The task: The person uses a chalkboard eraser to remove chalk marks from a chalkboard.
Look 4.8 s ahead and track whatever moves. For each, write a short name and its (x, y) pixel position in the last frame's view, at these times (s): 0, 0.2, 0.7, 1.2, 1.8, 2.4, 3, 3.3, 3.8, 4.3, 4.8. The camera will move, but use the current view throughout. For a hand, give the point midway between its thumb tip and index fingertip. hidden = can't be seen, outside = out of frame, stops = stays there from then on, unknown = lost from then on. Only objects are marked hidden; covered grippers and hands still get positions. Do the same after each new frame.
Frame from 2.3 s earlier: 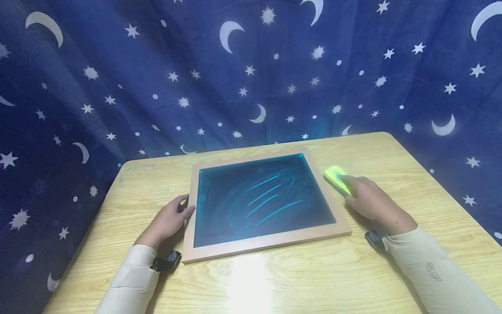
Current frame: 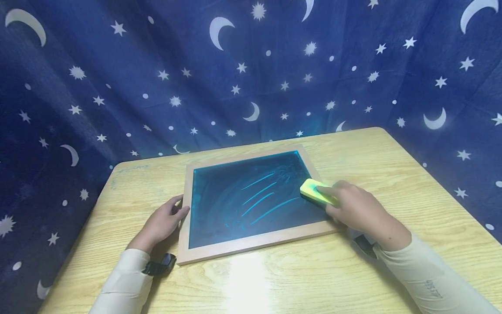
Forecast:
yellow chalkboard eraser: (319, 193) (319, 193) (316, 195) (311, 197) (300, 209) (291, 220) (290, 219) (291, 218) (294, 213) (304, 201) (312, 193)
right hand: (326, 197) (326, 198) (323, 200) (319, 203) (306, 214) (298, 225) (297, 225) (298, 225) (301, 220) (310, 207) (318, 199)

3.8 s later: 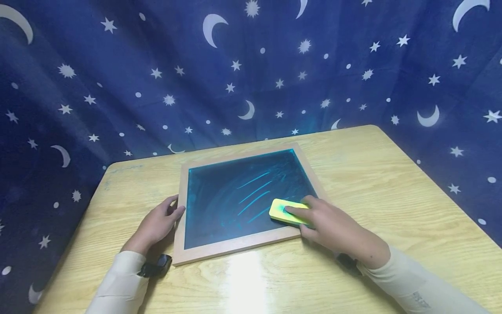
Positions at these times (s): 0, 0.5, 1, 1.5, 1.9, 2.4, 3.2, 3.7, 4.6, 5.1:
yellow chalkboard eraser: (289, 212) (300, 200) (308, 192) (308, 191) (304, 191) (298, 195) (286, 205) (280, 214) (268, 223) (269, 221)
right hand: (296, 218) (306, 205) (314, 198) (314, 196) (310, 196) (303, 200) (291, 211) (285, 219) (274, 233) (275, 233)

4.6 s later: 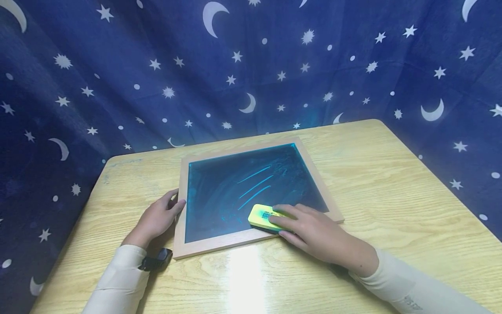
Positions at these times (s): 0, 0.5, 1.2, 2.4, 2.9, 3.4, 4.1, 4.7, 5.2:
yellow chalkboard eraser: (269, 218) (270, 216) (281, 200) (282, 198) (276, 205) (271, 208) (260, 214) (257, 215) (262, 212)
right hand: (275, 228) (276, 228) (288, 210) (288, 209) (282, 216) (277, 220) (266, 226) (262, 227) (268, 223)

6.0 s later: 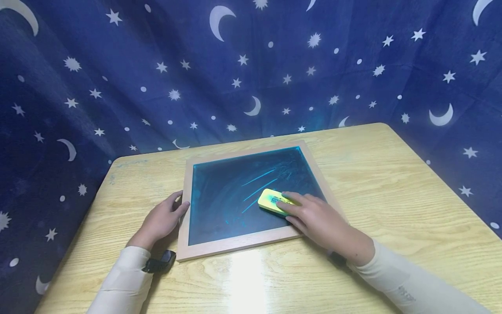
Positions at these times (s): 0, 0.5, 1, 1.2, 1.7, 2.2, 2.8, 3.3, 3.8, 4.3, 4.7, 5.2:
yellow chalkboard eraser: (278, 202) (286, 193) (300, 182) (302, 181) (298, 183) (285, 190) (265, 211) (259, 219) (258, 220) (257, 219) (265, 205) (285, 189)
right hand: (283, 212) (292, 202) (305, 190) (308, 190) (304, 192) (291, 199) (270, 221) (265, 230) (265, 229) (265, 230) (273, 217) (291, 200)

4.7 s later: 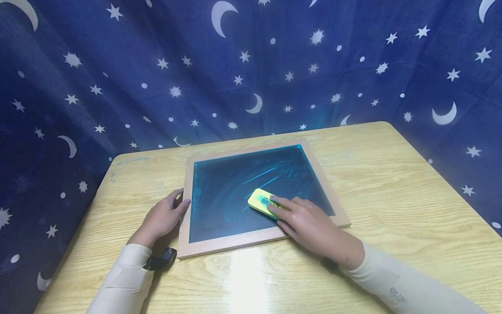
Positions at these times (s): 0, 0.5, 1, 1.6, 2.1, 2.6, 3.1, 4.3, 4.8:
yellow chalkboard eraser: (267, 203) (287, 187) (291, 183) (282, 189) (265, 203) (249, 214) (245, 217) (269, 195) (280, 184)
right hand: (275, 215) (293, 198) (296, 195) (287, 202) (271, 216) (255, 228) (251, 231) (277, 205) (288, 193)

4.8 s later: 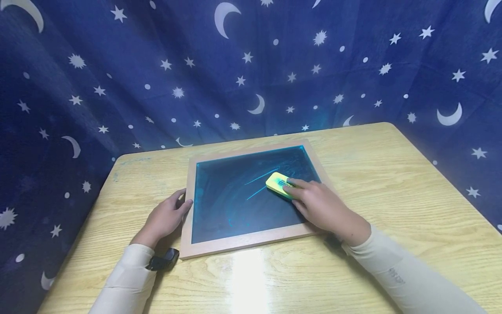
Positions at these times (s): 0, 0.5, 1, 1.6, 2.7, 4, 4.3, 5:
yellow chalkboard eraser: (282, 185) (294, 177) (296, 175) (287, 180) (264, 206) (269, 198) (276, 190) (294, 177)
right hand: (290, 194) (301, 185) (303, 183) (294, 189) (271, 219) (276, 208) (283, 199) (300, 185)

